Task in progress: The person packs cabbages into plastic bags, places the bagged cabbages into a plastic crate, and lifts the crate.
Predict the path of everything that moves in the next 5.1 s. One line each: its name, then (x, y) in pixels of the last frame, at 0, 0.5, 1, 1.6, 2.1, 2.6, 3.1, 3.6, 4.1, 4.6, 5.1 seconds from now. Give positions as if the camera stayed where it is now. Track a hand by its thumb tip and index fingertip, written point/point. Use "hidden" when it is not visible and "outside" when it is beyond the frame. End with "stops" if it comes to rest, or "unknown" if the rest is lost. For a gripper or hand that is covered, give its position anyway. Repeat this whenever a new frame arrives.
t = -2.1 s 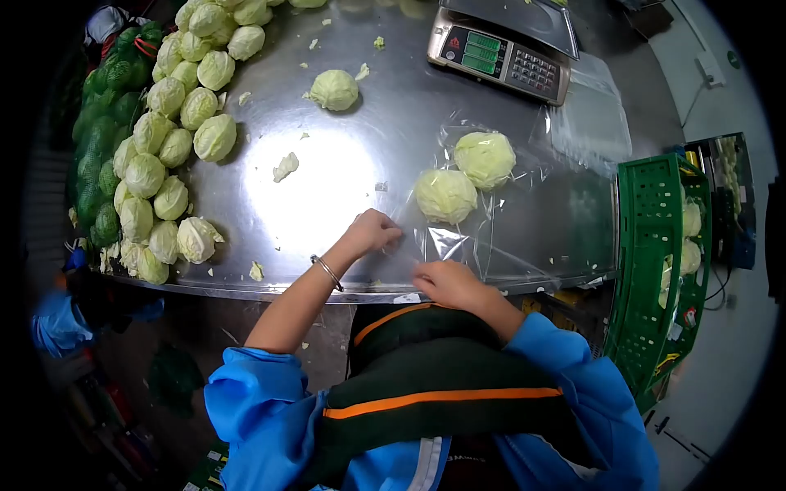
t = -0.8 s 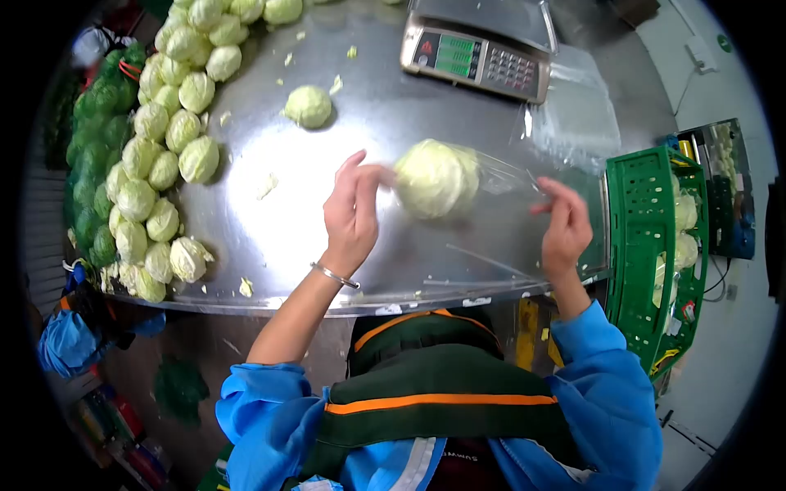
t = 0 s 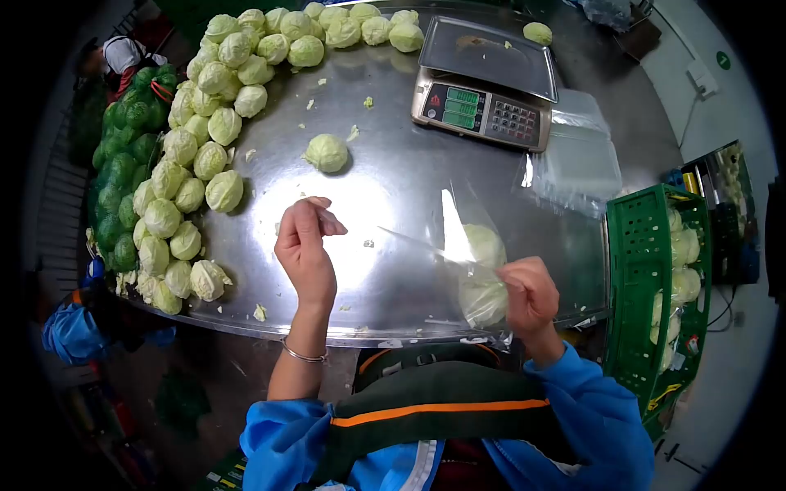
pale green cabbage: (483, 298) (487, 298) (483, 300) (452, 282) (469, 276) (468, 277) (465, 267) (529, 243) (514, 221) (488, 224) (504, 212)
pale green cabbage: (475, 250) (465, 265) (432, 274) (431, 229) (431, 229) (431, 229) (453, 226) (484, 220) (462, 250) (402, 243) (475, 266)
clear plastic bag: (473, 264) (474, 277) (459, 291) (454, 257) (452, 248) (465, 253) (475, 252) (512, 241) (484, 239) (412, 246) (474, 252)
left hand: (301, 206)/(324, 203) (396, 245)/(389, 205) (425, 300)/(426, 292) (321, 268)/(330, 266) (438, 288)/(468, 256) (467, 298)/(490, 268) (472, 292)/(482, 284) (521, 215)/(532, 203) (499, 151)/(496, 157) (397, 209)/(380, 210) (457, 230)/(471, 236)
right hand: (507, 272)/(507, 272) (517, 303)/(515, 299) (457, 291)/(439, 292) (518, 202)/(517, 201) (498, 255)/(473, 245) (502, 286)/(495, 280) (522, 272)/(514, 265) (532, 217)/(523, 209) (533, 239)/(528, 237) (508, 239)/(503, 237) (515, 233)/(522, 202)

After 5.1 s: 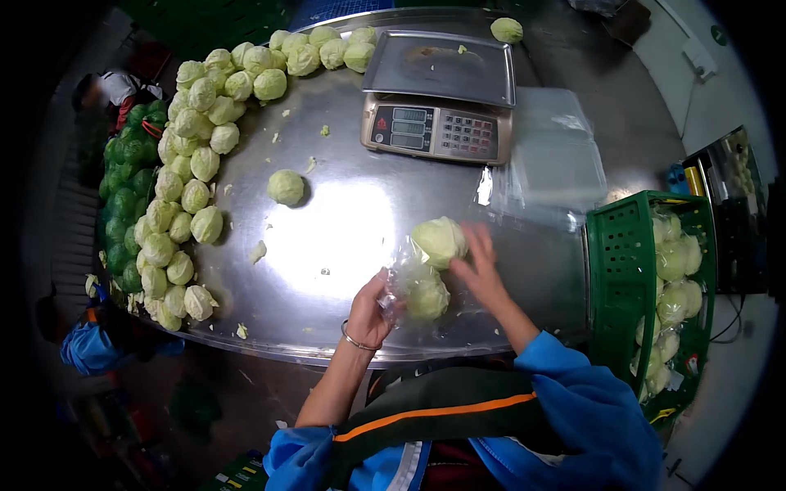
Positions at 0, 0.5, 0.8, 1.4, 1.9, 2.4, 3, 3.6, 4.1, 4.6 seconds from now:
pale green cabbage: (438, 242) (435, 248) (427, 258) (429, 251) (548, 305) (585, 324) (530, 326) (509, 264) (317, 270) (310, 296)
clear plastic bag: (405, 285) (189, 366) hidden hidden hidden hidden hidden hidden hidden hidden
clear plastic bag: hidden hidden hidden hidden (568, 150) (569, 169) (547, 278) (516, 272) (319, 288) (305, 335)
left hand: (376, 267)/(390, 273) (198, 401)/(188, 404) (269, 409)/(266, 421) (209, 337)/(204, 333) (523, 206)/(527, 187) (551, 199)/(551, 197) (504, 323)/(536, 297) (468, 277)/(497, 230) (272, 293)/(285, 248) (309, 337)/(314, 291)
right hand: (446, 266)/(461, 229) (450, 284)/(446, 251) (444, 277)/(441, 247) (418, 270)/(431, 227) (581, 300)/(546, 285) (624, 327)/(584, 293) (555, 338)/(538, 324) (539, 242)/(538, 244) (371, 228)/(372, 232) (403, 316)/(408, 268)

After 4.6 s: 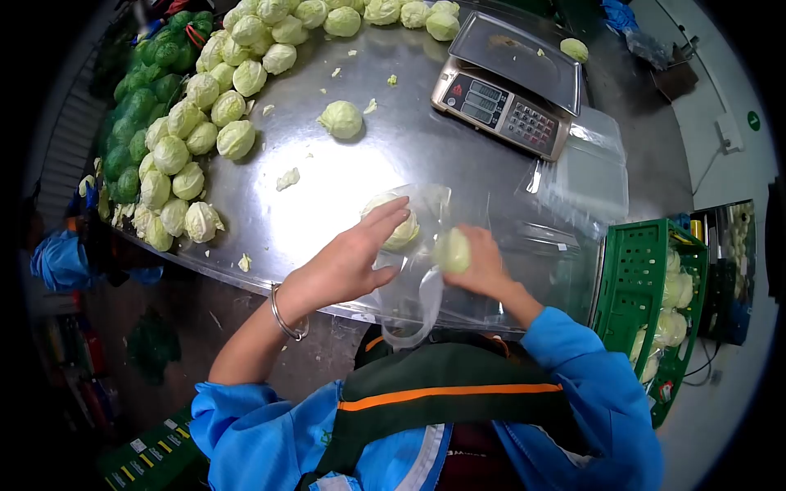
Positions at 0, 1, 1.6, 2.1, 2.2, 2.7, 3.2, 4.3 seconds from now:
pale green cabbage: (392, 221) (396, 238) (391, 225) (449, 158) (443, 162) (434, 172) stops
pale green cabbage: (454, 250) (419, 249) (405, 249) (431, 182) (427, 195) (419, 216) (388, 210) (388, 210)
clear plastic bag: (415, 252) (401, 261) (396, 251) (440, 194) (436, 203) (426, 221) (417, 227) (404, 215)
loose cabbage leaf: hidden hidden hidden (440, 213) (431, 233) (431, 247) (309, 242) (273, 215)
left hand: (381, 266)/(409, 213) (372, 274)/(386, 227) (356, 229)/(355, 226) (395, 193)/(400, 185) (394, 206)/(398, 198) (387, 247)/(388, 232) (376, 253)/(373, 245) (355, 255)/(373, 244)
right hand: (451, 273)/(465, 227) (435, 255)/(485, 215) (458, 207)/(451, 201) (506, 196)/(506, 187) (491, 213)/(490, 201) (412, 257)/(451, 231) (364, 252)/(359, 222) (431, 273)/(413, 261)

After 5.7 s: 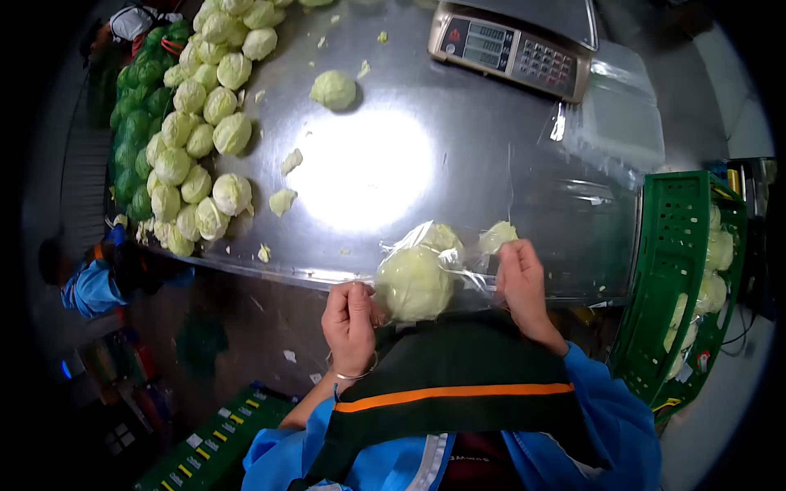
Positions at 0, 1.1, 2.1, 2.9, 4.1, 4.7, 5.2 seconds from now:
pale green cabbage: (436, 248) (482, 236) hidden hidden hidden hidden hidden
pale green cabbage: (414, 282) (521, 217) (698, 250) hidden hidden hidden hidden
clear plastic bag: (424, 270) (524, 235) (696, 253) hidden hidden hidden hidden
clear plastic bag: hidden hidden (552, 214) (316, 198) (270, 230) (280, 220) (298, 215)
pale green cabbage: (232, 134) (232, 134) (232, 134) (232, 134) (286, 216) (292, 207) (292, 207)
pale green cabbage: (232, 194) (232, 194) (232, 194) (232, 194) (232, 194) (327, 217) (333, 217)
left hand: (357, 288)/(368, 294) (478, 183)/(471, 152) (516, 196)/(512, 201) (294, 247)/(289, 232) (280, 255)/(261, 225) (290, 256)/(264, 220) (321, 268)/(296, 242)
right hand: (505, 248)/(499, 257) (509, 328)/(580, 217) (697, 267)/(705, 253) (244, 141)/(220, 115) (208, 233)/(196, 190) (282, 196)/(292, 186) (322, 226)/(325, 189)

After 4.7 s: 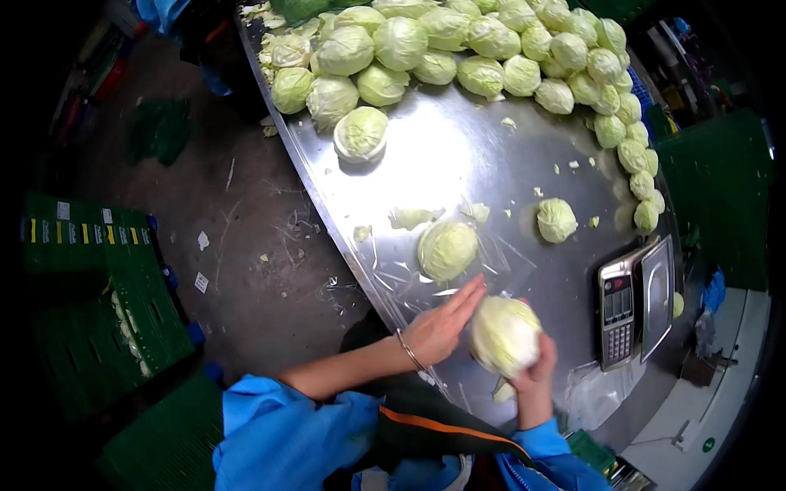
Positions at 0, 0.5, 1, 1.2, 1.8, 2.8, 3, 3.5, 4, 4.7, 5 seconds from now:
clear plastic bag: (448, 264) (450, 268) (504, 310) (572, 336) (531, 361) (534, 361) (537, 362) (567, 414) (525, 372) (502, 364) (503, 349)
pale green cabbage: (447, 249) (447, 249) (458, 303) (555, 371) (569, 363) (563, 357) (566, 361) (564, 427) (535, 389) (516, 362) (521, 361)
pale green cabbage: (505, 335) (457, 291) (512, 316) (555, 341) (534, 349) (533, 346) (536, 349) (560, 399) (519, 360) (483, 353) (482, 340)
left hand: (453, 327)/(479, 287) (429, 333)/(449, 306) (502, 337)/(541, 297) (600, 334)/(628, 329) (504, 336)/(516, 312) (473, 312)/(478, 302) (501, 343)/(514, 335) (636, 392)/(625, 394) (532, 307)/(524, 321) (490, 361)/(509, 338) (524, 335)/(495, 335)
right hand: (547, 332)/(522, 297) (467, 309)/(491, 284) (588, 314)/(577, 329) (658, 380)/(642, 394) (553, 411)/(549, 409) (496, 473)/(512, 460) (544, 403)/(558, 397) (605, 451)/(609, 445) (571, 411)/(561, 411) (526, 372)/(531, 361) (546, 350)/(530, 345)

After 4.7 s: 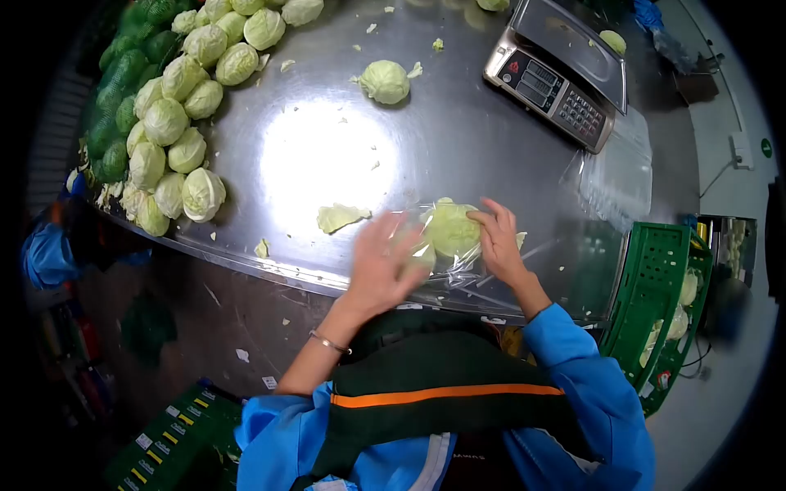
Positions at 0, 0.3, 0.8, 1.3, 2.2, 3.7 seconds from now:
pale green cabbage: hidden hidden hidden (663, 255) (663, 255) (670, 293)
pale green cabbage: hidden hidden hidden (665, 284) (665, 284) (668, 319)
clear plastic bag: hidden hidden hidden (666, 276) (666, 276) (670, 313)
clear plastic bag: (445, 242) (439, 227) (683, 285) (661, 343) (676, 359) (671, 371)
pale green cabbage: (452, 230) (464, 222) (686, 315) (657, 354) (672, 361) (665, 381)
pale green cabbage: (414, 249) (407, 239) (685, 262) (668, 334) (680, 357) (678, 368)
green plastic crate: (660, 313) (660, 313) (660, 313) (660, 313) (653, 320) (658, 358)
left hand: (407, 255)/(397, 220) (414, 203)/(411, 224) (707, 290)/(703, 245) (679, 335)/(673, 322) (672, 353)/(686, 362) (709, 280)/(706, 274)
right hand: (484, 227)/(478, 213) (484, 189)/(470, 198) (692, 319)/(682, 297) (658, 364)/(649, 352) (628, 419)/(635, 426) (615, 455)/(615, 452)

